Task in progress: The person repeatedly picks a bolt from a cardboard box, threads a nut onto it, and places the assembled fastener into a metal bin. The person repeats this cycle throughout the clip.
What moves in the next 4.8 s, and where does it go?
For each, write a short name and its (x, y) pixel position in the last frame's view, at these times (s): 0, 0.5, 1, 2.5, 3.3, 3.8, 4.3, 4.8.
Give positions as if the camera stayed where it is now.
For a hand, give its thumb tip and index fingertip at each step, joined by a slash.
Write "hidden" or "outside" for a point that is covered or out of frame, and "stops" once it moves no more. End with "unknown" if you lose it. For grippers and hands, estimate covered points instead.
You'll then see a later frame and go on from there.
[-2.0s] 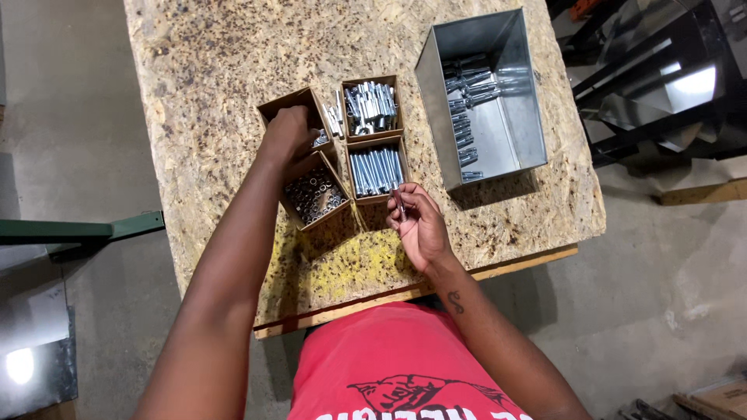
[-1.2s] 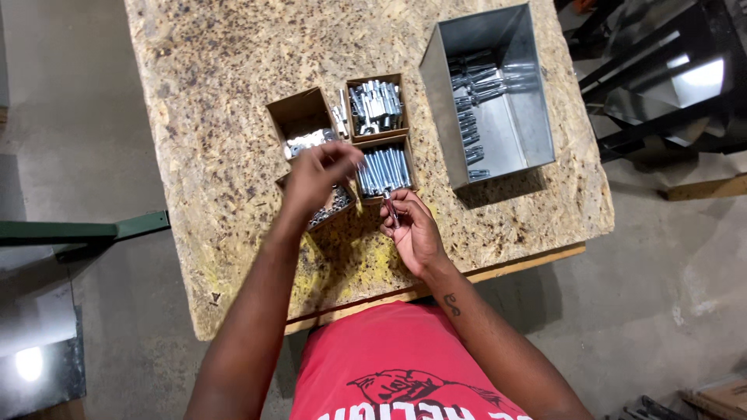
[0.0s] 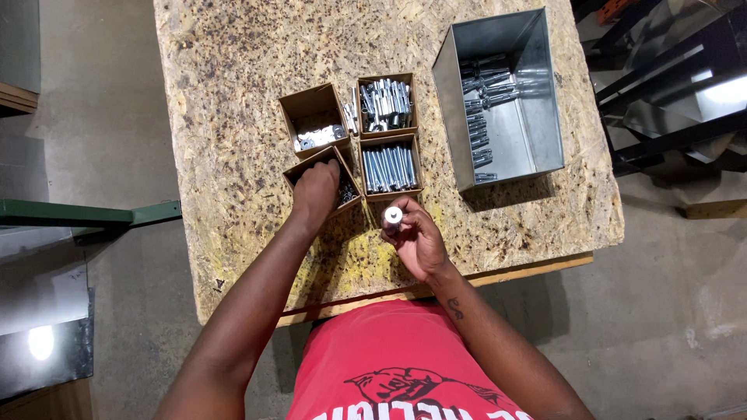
steel bolt with sleeve: (394, 224) (396, 226) (395, 235) (422, 251) (454, 241) (463, 227) (472, 228) (486, 225)
flat steel washer: (393, 215) (395, 216) (394, 225) (413, 245) (438, 230) (454, 221) (464, 221) (473, 220)
small hex nut: hidden hidden hidden (413, 252) (436, 230) (448, 219) (467, 219) (488, 220)
left hand: (331, 188)/(332, 172) (334, 187)/(334, 184) (351, 189)/(346, 185) (412, 255)/(416, 245) (443, 241)/(458, 234) (468, 231)/(465, 202) (478, 225)/(481, 188) (492, 224)/(486, 201)
right hand: (402, 218)/(397, 211) (402, 221)/(397, 214) (401, 229)/(395, 221) (420, 247)/(419, 241) (449, 238)/(449, 232) (460, 228)/(458, 222) (466, 226)/(463, 220) (477, 223)/(472, 217)

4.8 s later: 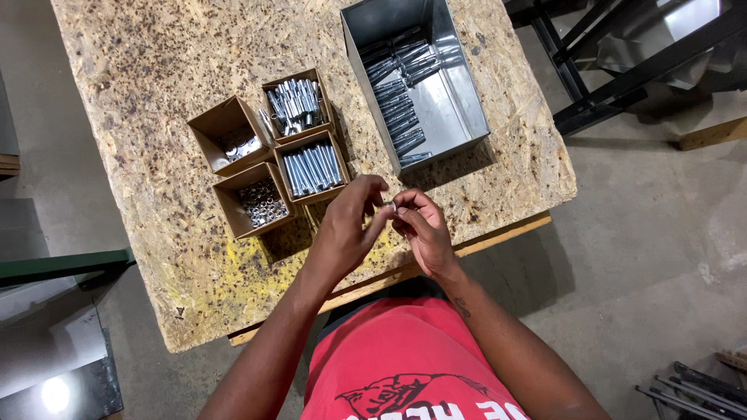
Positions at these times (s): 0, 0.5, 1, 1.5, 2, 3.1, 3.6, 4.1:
steel bolt with sleeve: (403, 210) (400, 210) (400, 210) (434, 111) (425, 90) stops
flat steel washer: (394, 207) (394, 207) (393, 207) (423, 110) hidden hidden hidden hidden
small hex nut: (391, 207) (390, 207) (389, 207) (420, 111) hidden hidden hidden hidden
steel bolt: hidden hidden hidden hidden hidden (390, 171) (393, 196) (388, 194)
left hand: (394, 210)/(387, 187) (390, 211)/(388, 207) (390, 212)/(384, 202) (316, 178)/(312, 171) (329, 173)/(322, 167) (342, 124)/(342, 118) (307, 112)/(310, 98) (307, 70)/(306, 71)
right hand: (398, 209)/(394, 203) (399, 209)/(395, 205) (398, 209)/(393, 204) (427, 118)/(424, 108) (430, 91)/(423, 93) (384, 155)/(369, 161) (386, 188)/(368, 184) (382, 188)/(365, 185)

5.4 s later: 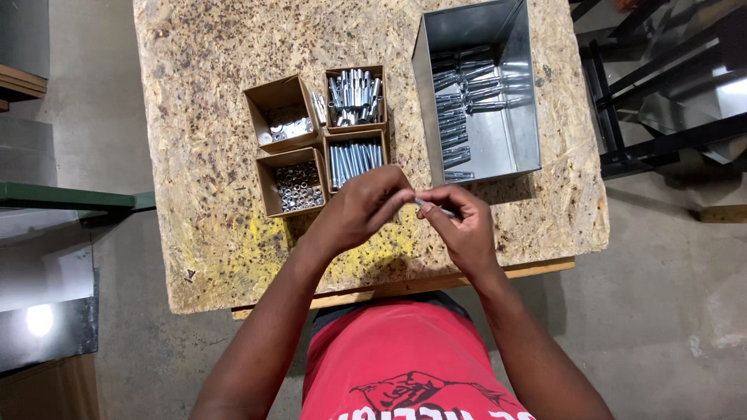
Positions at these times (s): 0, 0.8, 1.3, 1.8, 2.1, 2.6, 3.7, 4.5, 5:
steel bolt: (435, 209) (425, 231) (416, 227) (398, 223) (396, 232) (392, 242) (392, 237) (390, 247) (398, 246)
steel anchor sleeve: (413, 199) (424, 230) (416, 227) (398, 223) (396, 232) (392, 243) (392, 238) hidden hidden
flat steel washer: hidden hidden hidden (367, 194) (383, 222) (390, 233) (388, 228) (383, 244) (391, 243)
left hand: (413, 198)/(409, 201) (305, 119)/(295, 115) (303, 106)/(306, 105) (356, 183)/(363, 175) (379, 216)/(384, 212) (312, 180)/(310, 173) (327, 202)/(325, 194) (370, 253)/(372, 243) (385, 253)/(386, 245)
right hand: (421, 203)/(417, 192) (418, 213)/(422, 224) (409, 212)/(415, 223) (392, 210)/(396, 218) (388, 217)/(391, 223) (390, 226)/(391, 232) (388, 224)/(391, 230) (383, 223)/(384, 238) (397, 218)/(396, 246)

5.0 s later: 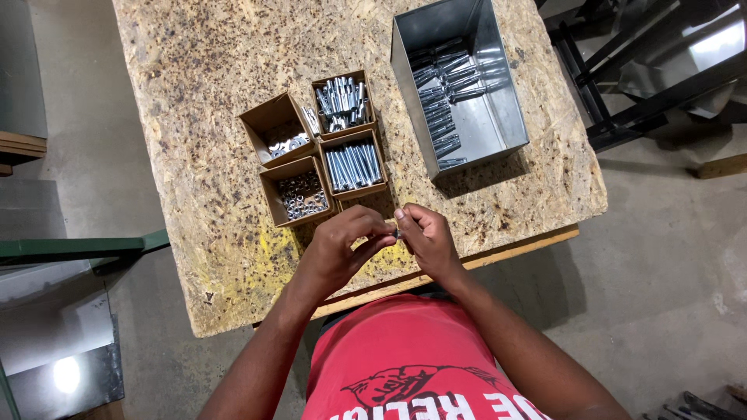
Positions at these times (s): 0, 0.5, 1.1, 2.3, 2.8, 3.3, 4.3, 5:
steel bolt: (404, 234) (410, 232) (418, 230) hidden (435, 215) (471, 114) (470, 104) (470, 104)
flat steel washer: (397, 233) (403, 231) (410, 229) hidden (426, 213) (461, 113) hidden hidden
small hex nut: (392, 233) (401, 231) (411, 227) hidden (421, 213) (458, 114) hidden hidden
steel bolt: hidden hidden hidden hidden hidden hidden (365, 157) (429, 198)
left hand: (392, 239)/(391, 232) (400, 235)/(407, 230) (411, 233)/(419, 216) (416, 230)/(420, 225) (401, 206)/(403, 200) (382, 168)/(373, 171) (380, 164)/(375, 163) (336, 97)/(321, 98)
right hand: (398, 208)/(402, 235) (403, 211)/(401, 228) (408, 206)/(410, 225) (417, 210)/(415, 227) (432, 200)/(427, 219) (460, 120)/(459, 118) (436, 116)/(433, 127) (429, 193)/(411, 187)

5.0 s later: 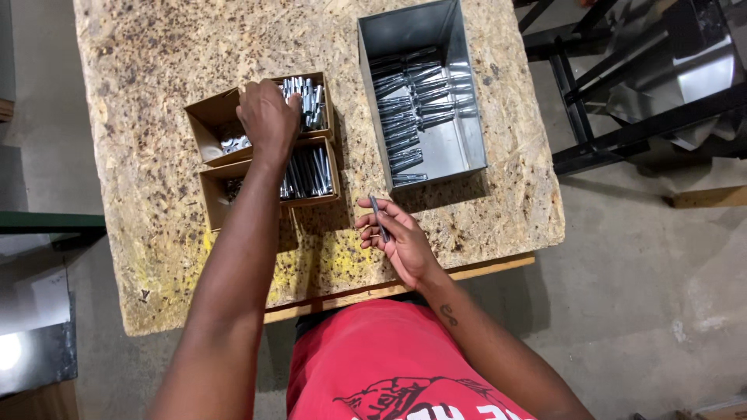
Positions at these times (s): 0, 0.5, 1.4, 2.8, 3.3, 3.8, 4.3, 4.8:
steel bolt: (379, 218) (375, 222) (335, 261) (299, 283) (294, 280) (282, 283) (284, 285) (291, 283)
steel anchor sleeve: hidden (340, 166) (335, 261) (299, 283) (294, 280) (281, 284) (283, 287) (290, 284)
flat steel washer: hidden hidden hidden hidden (253, 256) (254, 287) (286, 275) (294, 272)
left hand: (297, 99)/(279, 99) (333, 162)/(333, 164) (238, 134)/(233, 135) (252, 131)/(248, 133) (244, 248)/(242, 248) (249, 284)/(243, 288) (258, 209)/(259, 204) (280, 182)/(284, 181)
right hand: (378, 214)/(362, 203) (373, 226)/(368, 206) (337, 254)/(336, 253) (301, 279)/(298, 274) (296, 276)/(295, 272) (287, 282)/(286, 276) (290, 280)/(287, 272) (298, 278)/(296, 267)

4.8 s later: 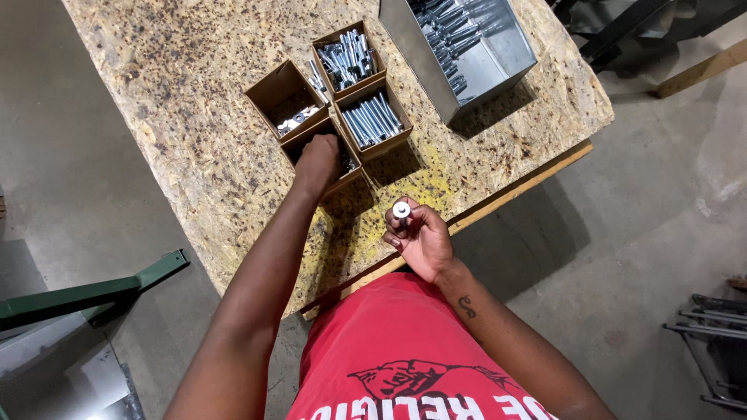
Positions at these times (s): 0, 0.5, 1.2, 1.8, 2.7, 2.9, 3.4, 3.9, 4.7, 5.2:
steel bolt: (402, 220) (400, 218) (400, 221) (397, 213) (401, 209) (404, 210) (400, 209) (406, 199) (436, 176) (438, 161)
flat steel washer: (402, 210) (399, 207) (396, 214) (389, 208) hidden hidden hidden (399, 195) (426, 174) hidden
small hex nut: hidden hidden (392, 215) (385, 208) (389, 207) (386, 208) (390, 201) (394, 195) (434, 160) hidden
left hand: (333, 157)/(335, 156) (346, 156)/(346, 155) (386, 211)/(389, 208) (379, 204)/(386, 201) (388, 205)/(384, 198) (385, 205)/(380, 205) (389, 203)/(383, 202) (406, 196)/(402, 181) (442, 163)/(439, 150) (439, 147)/(429, 140)
right hand: (408, 212)/(400, 205) (407, 210)/(398, 206) (402, 215)/(398, 211) (397, 211)/(394, 207) (399, 207)/(397, 205) (399, 207)/(396, 204) (400, 206)/(396, 205) (410, 199)/(403, 197) (437, 174)/(432, 174) (436, 159)/(432, 158)

